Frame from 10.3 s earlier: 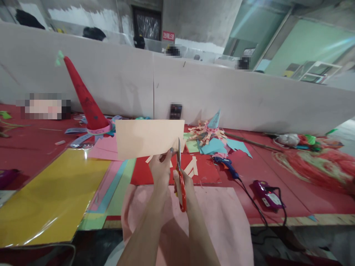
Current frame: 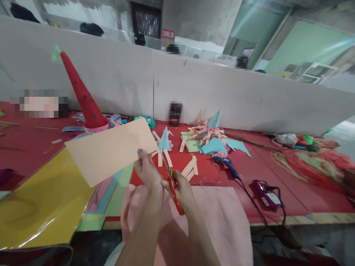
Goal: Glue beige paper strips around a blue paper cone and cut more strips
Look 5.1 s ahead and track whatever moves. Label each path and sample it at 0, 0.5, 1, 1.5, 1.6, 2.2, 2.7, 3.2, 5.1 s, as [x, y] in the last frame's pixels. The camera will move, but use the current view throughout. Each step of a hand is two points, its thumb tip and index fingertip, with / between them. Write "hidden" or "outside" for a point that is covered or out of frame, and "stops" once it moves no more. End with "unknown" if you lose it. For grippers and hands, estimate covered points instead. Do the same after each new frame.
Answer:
beige paper sheet: [112, 150] [137, 142] [137, 145] [145, 140] [145, 140] [146, 140] [146, 140] [141, 142] [145, 142]
red and yellow scissors: [171, 180] [175, 177] [177, 176] stops
left hand: [141, 149]/[146, 150] [159, 147]/[163, 145] [163, 147]/[169, 152] [168, 146]/[170, 148] [168, 147]/[170, 148] [168, 146]/[170, 148] [167, 146]/[171, 149] [164, 146]/[168, 148] [165, 146]/[168, 152]
right hand: [163, 182]/[172, 183] [168, 178]/[173, 182] [168, 177]/[172, 180] [171, 175]/[174, 179] [170, 174]/[174, 179] [170, 174]/[174, 179] [171, 173]/[176, 181] [169, 176]/[173, 181] [169, 176]/[176, 182]

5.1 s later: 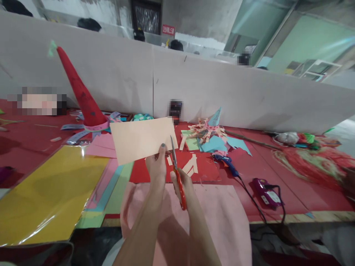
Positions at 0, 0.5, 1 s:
beige paper sheet: [144, 140] [159, 140] [163, 141]
red and yellow scissors: [177, 172] [184, 169] hidden
left hand: [164, 144]/[167, 150] [176, 147]/[176, 155] [180, 148]/[179, 160]
right hand: [169, 174]/[175, 180] [177, 166]/[177, 174] unknown

